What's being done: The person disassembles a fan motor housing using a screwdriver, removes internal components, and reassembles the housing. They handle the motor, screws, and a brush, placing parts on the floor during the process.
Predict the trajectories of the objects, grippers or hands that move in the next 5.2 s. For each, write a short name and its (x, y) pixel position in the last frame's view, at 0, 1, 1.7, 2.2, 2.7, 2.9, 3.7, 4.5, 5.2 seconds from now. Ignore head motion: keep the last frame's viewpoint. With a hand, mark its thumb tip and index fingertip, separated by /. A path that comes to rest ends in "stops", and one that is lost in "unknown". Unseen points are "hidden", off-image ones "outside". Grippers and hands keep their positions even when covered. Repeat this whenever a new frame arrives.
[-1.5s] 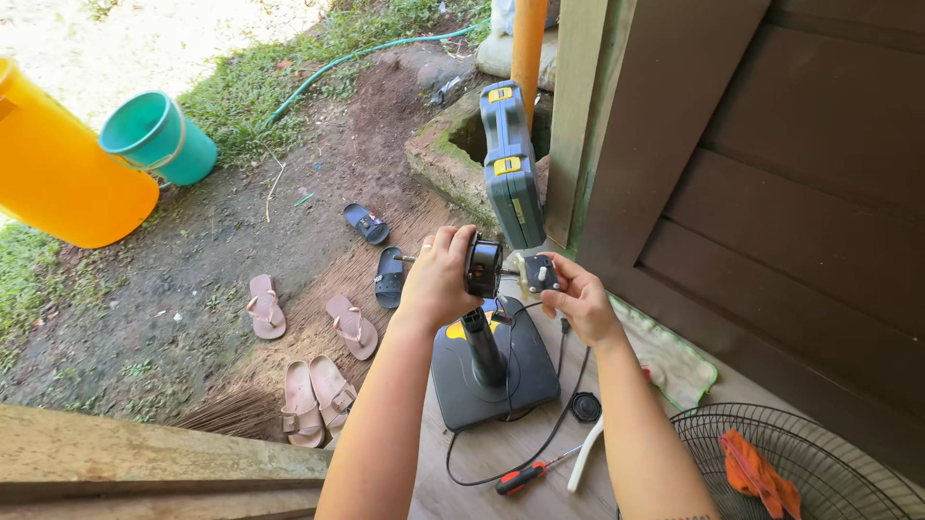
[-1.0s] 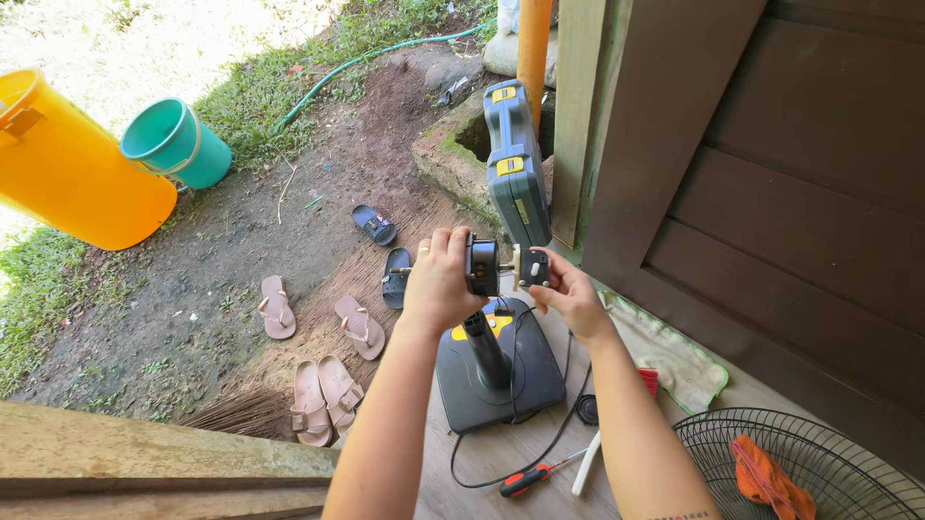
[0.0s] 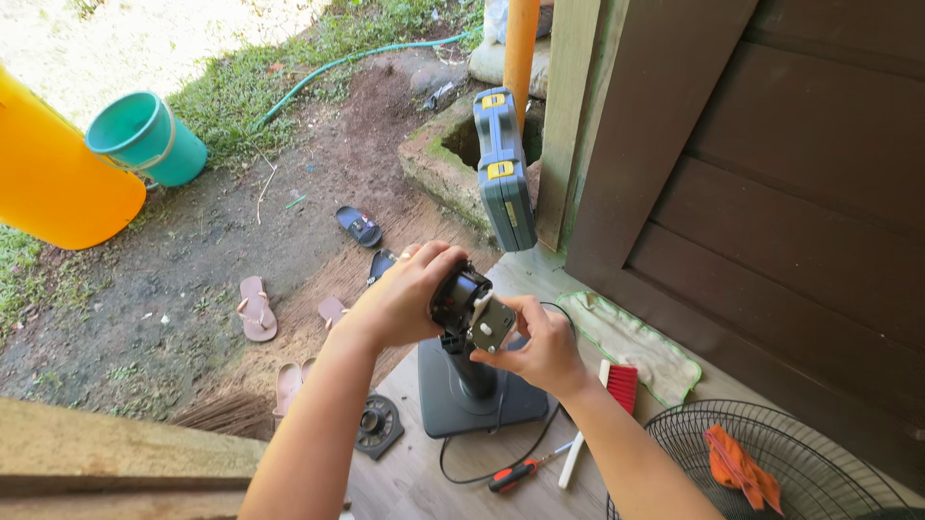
black pedestal fan with exposed motor: (465, 361) (469, 371) (471, 374) (468, 372) (471, 373) (466, 372) (474, 380) (467, 405) (472, 387)
small fan gearbox with dark cover plate: (491, 324) (492, 327) (508, 306) (510, 291) (511, 295) (505, 298) (501, 317) (453, 362) (446, 359)
left hand: (440, 324)/(463, 257) (459, 340)/(473, 266) (490, 335)/(461, 259) (488, 332)/(448, 259) (475, 335)/(451, 259) (470, 339)/(451, 261) (472, 348)/(411, 286) (458, 398)/(403, 286) (458, 383)/(391, 292)
right hand: (477, 354)/(502, 306) (477, 348)/(501, 306) (497, 331)/(506, 286) (503, 316)/(499, 271) (497, 324)/(502, 269) (500, 327)/(503, 275) (480, 339)/(513, 302) (452, 379)/(469, 341) (467, 351)/(455, 331)

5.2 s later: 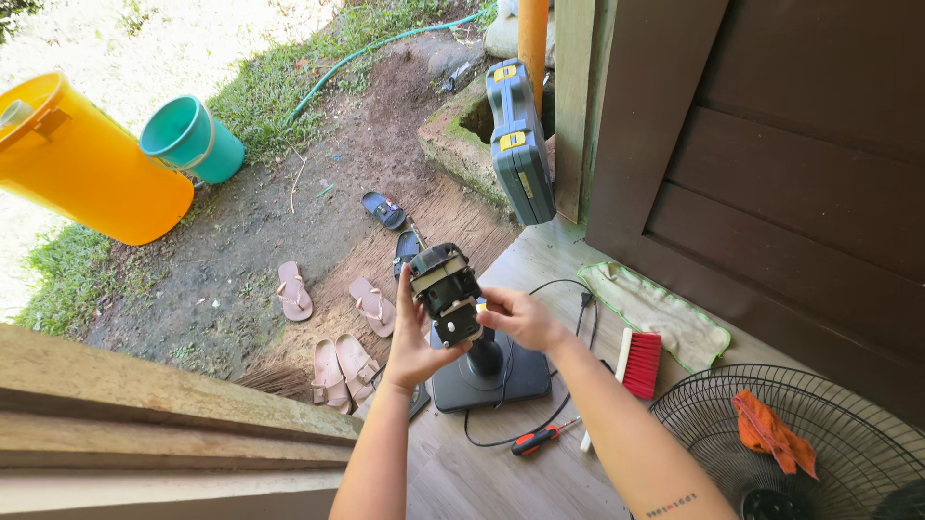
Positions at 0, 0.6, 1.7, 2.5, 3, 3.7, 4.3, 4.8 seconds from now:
black pedestal fan with exposed motor: (483, 351) (482, 339) (479, 350) (444, 361) (440, 382) (506, 365) (482, 339) (476, 336)
small fan gearbox with dark cover plate: (457, 325) (447, 331) (445, 328) (419, 312) (420, 288) (455, 262) (471, 264) (462, 257)
left hand: (467, 346)/(402, 262) (457, 354)/(407, 266) (464, 345)/(409, 294) (425, 324)/(401, 281) (418, 295)/(400, 271) (470, 264)/(414, 268) (422, 285)/(409, 286) (406, 259)/(411, 235)
right hand: (477, 318)/(468, 301) (468, 318)/(468, 247) (485, 300)/(491, 259) (422, 291)/(430, 238) (443, 259)/(441, 242) (467, 300)/(482, 256) (462, 290)/(468, 264) (458, 282)/(460, 253)

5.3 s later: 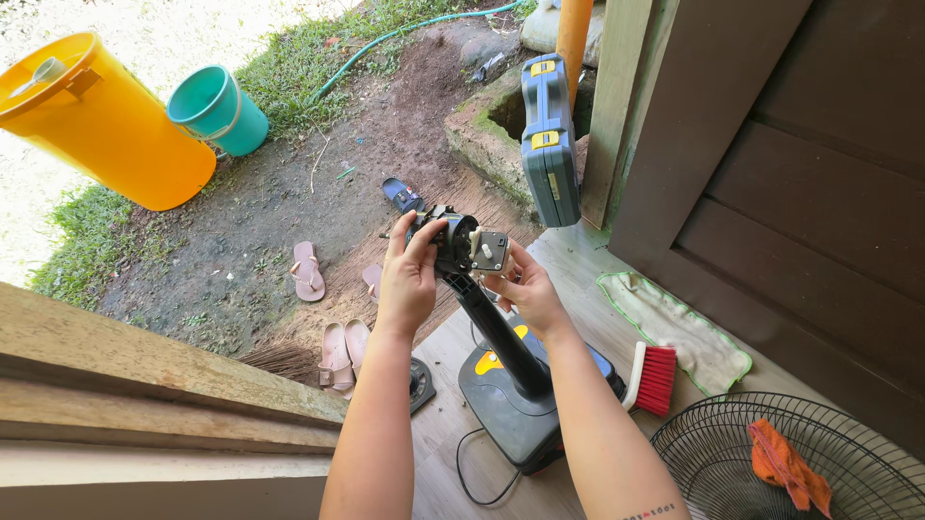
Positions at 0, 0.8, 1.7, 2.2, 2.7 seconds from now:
left hand: (432, 249)/(441, 222) (438, 250)/(448, 223) (508, 292)/(465, 210) (497, 265)/(458, 208) (498, 256)/(459, 209)
right hand: (485, 281)/(494, 239) (485, 283)/(504, 236) (492, 282)/(508, 225) (472, 348)/(490, 313) (481, 341)/(487, 319)

